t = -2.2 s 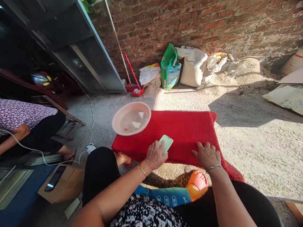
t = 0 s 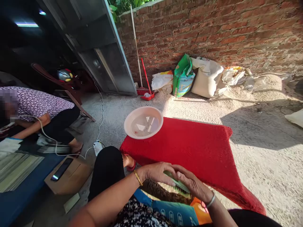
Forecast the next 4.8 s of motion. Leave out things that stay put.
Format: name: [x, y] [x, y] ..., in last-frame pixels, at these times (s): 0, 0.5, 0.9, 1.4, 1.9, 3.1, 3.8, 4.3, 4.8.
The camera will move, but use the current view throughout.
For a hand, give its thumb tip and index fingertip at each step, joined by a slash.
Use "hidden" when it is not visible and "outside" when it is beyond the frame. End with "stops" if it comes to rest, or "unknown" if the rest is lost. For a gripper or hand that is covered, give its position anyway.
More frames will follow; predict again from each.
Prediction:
light green scrub brush: [177, 182] [175, 172] [197, 158] [169, 145] [185, 146] [220, 169] [240, 178] [204, 157] [177, 142]
left hand: [175, 189]/[179, 183] [167, 164]/[170, 158] [160, 158]/[164, 147] [161, 154]/[162, 143] [158, 152]/[159, 142] stops
right hand: [177, 173]/[169, 167] [175, 175]/[169, 164] [197, 155]/[194, 148] [166, 149]/[170, 143] [180, 148]/[187, 144] [206, 166]/[217, 164] [224, 175]/[236, 173] [200, 163]/[204, 157] [175, 148]/[178, 142]

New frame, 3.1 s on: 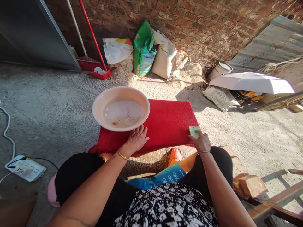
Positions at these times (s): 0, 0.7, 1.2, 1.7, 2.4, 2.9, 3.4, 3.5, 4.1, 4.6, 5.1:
light green scrub brush: [195, 132] [204, 133] [184, 128] [163, 122] [184, 121] [181, 116] [195, 117] [208, 123] [206, 122] [205, 121] [169, 116]
right hand: [187, 134]/[192, 130] [197, 135]/[201, 131] [182, 133]/[183, 128] [163, 128]/[164, 122] [181, 126]/[184, 122] [180, 121]/[181, 116] [194, 121]/[195, 118] [203, 124]/[206, 122] unknown

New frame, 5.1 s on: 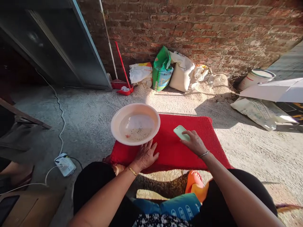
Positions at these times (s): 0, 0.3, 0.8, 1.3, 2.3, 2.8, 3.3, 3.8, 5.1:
light green scrub brush: [182, 133] [164, 138] [207, 131] [170, 131] [194, 127] [189, 126] [214, 124] [204, 118] [168, 115]
right hand: [181, 140]/[182, 134] [166, 145]/[165, 138] [200, 134]/[205, 131] [171, 137]/[172, 131] [193, 133]/[194, 128] [188, 131]/[189, 127] [211, 129]/[213, 126] [200, 123]/[202, 121] [168, 120]/[169, 116]

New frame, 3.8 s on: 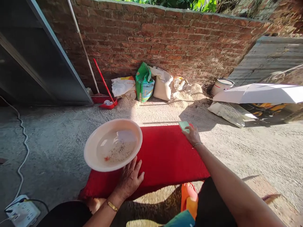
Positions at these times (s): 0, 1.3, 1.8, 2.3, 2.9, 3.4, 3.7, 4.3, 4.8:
light green scrub brush: [185, 127] [151, 128] [219, 143] [181, 137] [194, 144] [205, 150] [188, 153] [150, 159] [150, 158]
right hand: [182, 132]/[184, 129] [152, 133]/[153, 128] [216, 140]/[218, 144] [181, 143]/[182, 138] unknown

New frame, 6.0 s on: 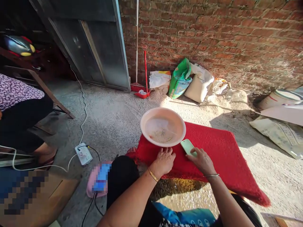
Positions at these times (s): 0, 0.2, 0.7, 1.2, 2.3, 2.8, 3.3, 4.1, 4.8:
light green scrub brush: [188, 148] [189, 143] [206, 147] [180, 157] [233, 157] [238, 162] [243, 167] [241, 151] [231, 141]
left hand: [172, 160]/[175, 157] [170, 160]/[174, 158] [169, 161]/[173, 158] [163, 157]/[167, 158] [172, 164]/[173, 157] [172, 163]/[174, 156] [177, 166]/[174, 157] [183, 166]/[184, 155] [183, 163]/[185, 154]
right hand: [188, 155]/[191, 153] [186, 146]/[190, 149] [198, 148]/[203, 153] [181, 168]/[184, 164] [227, 160]/[234, 159] unknown

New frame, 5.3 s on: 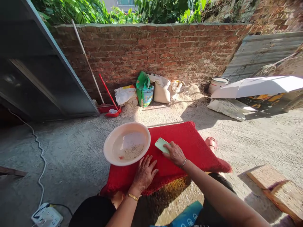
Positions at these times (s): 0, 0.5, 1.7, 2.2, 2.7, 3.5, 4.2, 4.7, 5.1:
light green scrub brush: [163, 146] [224, 145] hidden hidden [228, 153] [234, 172] [210, 178] [211, 172] [204, 182]
right hand: [164, 152]/[164, 145] [219, 145]/[225, 145] unknown

